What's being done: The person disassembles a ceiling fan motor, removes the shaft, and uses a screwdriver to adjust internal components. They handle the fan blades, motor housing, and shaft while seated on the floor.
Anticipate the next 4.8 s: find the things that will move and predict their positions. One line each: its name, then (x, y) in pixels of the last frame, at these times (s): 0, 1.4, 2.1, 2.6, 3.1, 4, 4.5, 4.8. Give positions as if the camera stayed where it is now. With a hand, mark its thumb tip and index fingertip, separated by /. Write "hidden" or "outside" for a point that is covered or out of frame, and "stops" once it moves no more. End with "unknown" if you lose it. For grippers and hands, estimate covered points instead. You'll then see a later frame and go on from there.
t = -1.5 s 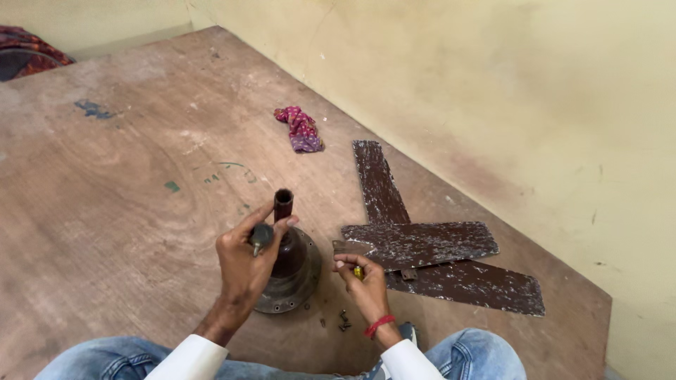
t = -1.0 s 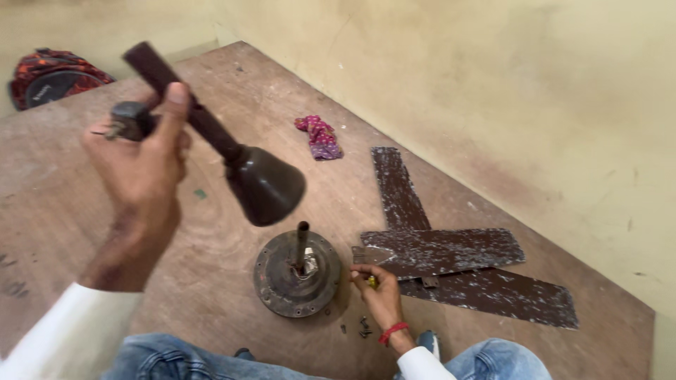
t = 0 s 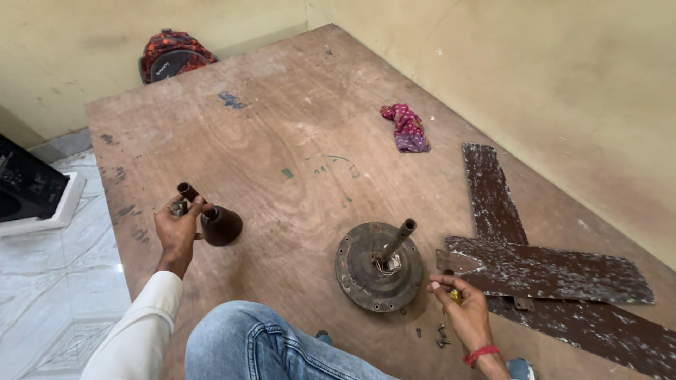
brown downrod with bell-shaped canopy: (212, 216) (218, 202) stops
small dark mounting shackle: (179, 208) (186, 254) (204, 242) stops
yellow screwdriver: (454, 294) (449, 294) (439, 295) (435, 296) (435, 297) (430, 295) (432, 293) (442, 288)
left hand: (199, 197)/(193, 193) (191, 265)/(178, 245) (332, 251)/(328, 252) (407, 289)/(402, 292) (267, 228)/(260, 221) (195, 257)/(194, 253) (230, 243)/(220, 240) (335, 233)/(328, 227)
right hand: (434, 287)/(431, 279) (426, 284)/(424, 277) (411, 290)/(411, 282) (408, 298)/(406, 289) (406, 295)/(406, 288) (402, 293)/(402, 285) (406, 287)/(407, 279) (416, 279)/(416, 273)

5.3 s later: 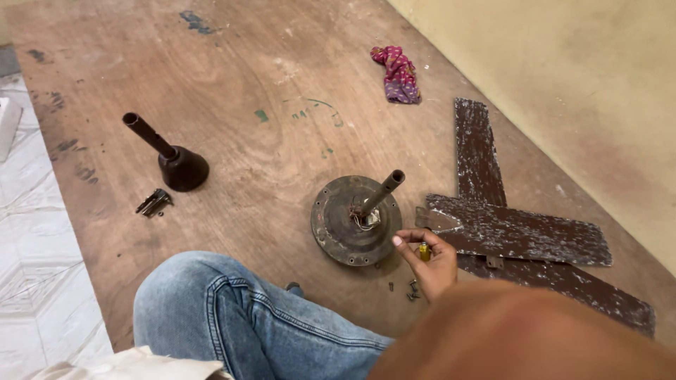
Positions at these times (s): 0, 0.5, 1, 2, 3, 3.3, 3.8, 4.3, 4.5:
yellow screwdriver: (424, 251) (426, 250) (427, 247) hidden (451, 236) (450, 275) (441, 282) (434, 286) (434, 287)
brown paint-flecked fan blade: (515, 233) (515, 233) (515, 233) (515, 233) (515, 233) (512, 215) (502, 225) stops
round fan motor with shaft: (357, 220) (357, 220) (357, 220) (357, 220) (362, 210) (360, 206) (362, 209) stops
left hand: outside outside outside (426, 168)/(401, 130) (392, 182)/(383, 170) (391, 180)/(383, 169) (383, 179)/(383, 166) (380, 168)/(373, 158) (394, 177)/(383, 160)
right hand: (397, 241)/(400, 234) (399, 242)/(401, 234) (399, 237)/(401, 230) (418, 275)/(417, 264) (439, 231)/(439, 226) (454, 235)/(454, 243) (443, 247)/(444, 246) (438, 250)/(439, 248) (437, 251)/(437, 249)

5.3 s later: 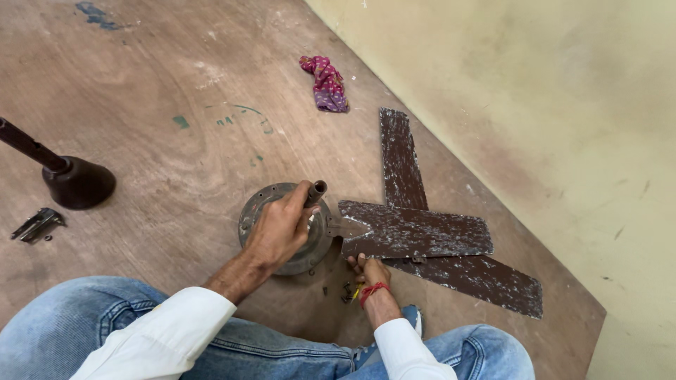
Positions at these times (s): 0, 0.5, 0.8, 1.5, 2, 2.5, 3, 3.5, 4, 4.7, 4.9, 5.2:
yellow screwdriver: (357, 292) (357, 293) (359, 298) (361, 259) (362, 225) (363, 217) (359, 219) (360, 218) (367, 216) (361, 251) (359, 261) (356, 276)
left hand: (310, 210)/(310, 189) (314, 209)/(312, 190) (312, 209)/(309, 190) (317, 218)/(309, 186) (331, 283)/(336, 265) (335, 269)/(337, 244) (339, 266)/(336, 245) (339, 266)/(336, 244) (337, 264)/(336, 242) stops
right hand: (367, 262)/(366, 254) (369, 264)/(367, 256) (368, 264)/(361, 258) (342, 280)/(355, 275) (350, 220)/(349, 214) (346, 217)/(346, 207) (344, 218)/(347, 210) (348, 215)/(352, 211) (353, 216)/(351, 207) (341, 281)/(343, 280) (336, 279)/(336, 277) (355, 294)/(350, 281)

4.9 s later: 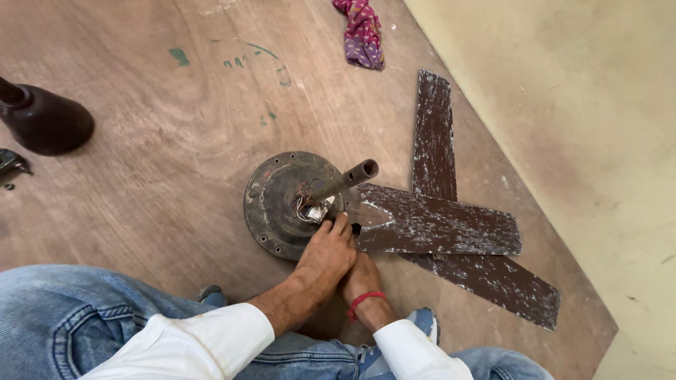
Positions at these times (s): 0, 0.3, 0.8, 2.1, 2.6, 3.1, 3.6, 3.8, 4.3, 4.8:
yellow screwdriver: (367, 253) (362, 268) (377, 206) (372, 208) (373, 207) (373, 206) (391, 203) (385, 198) (382, 184) (376, 185)
right hand: (337, 265)/(337, 263) (358, 289)/(353, 272) (359, 203)/(358, 191) (353, 203)/(354, 194) (350, 203)/(358, 195) (354, 205)/(354, 193) (389, 200)/(397, 171) (380, 190)/(387, 174) (383, 183)/(406, 160) (375, 185)/(399, 166)

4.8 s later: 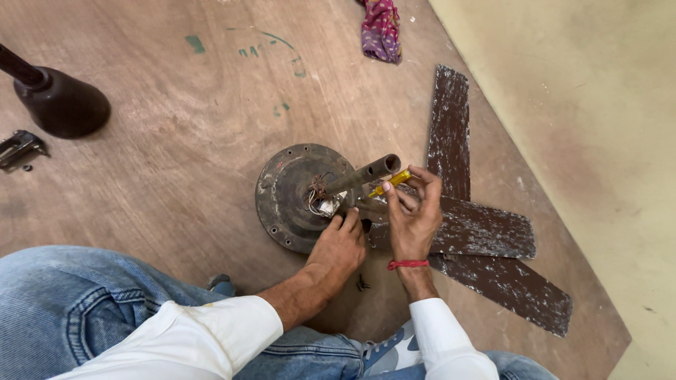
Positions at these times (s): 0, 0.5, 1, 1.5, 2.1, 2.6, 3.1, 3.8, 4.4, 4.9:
right hand: (387, 184)/(411, 167) (385, 185)/(409, 171) (383, 185)/(407, 175) (384, 186)/(405, 177) (383, 187)/(402, 175) stops

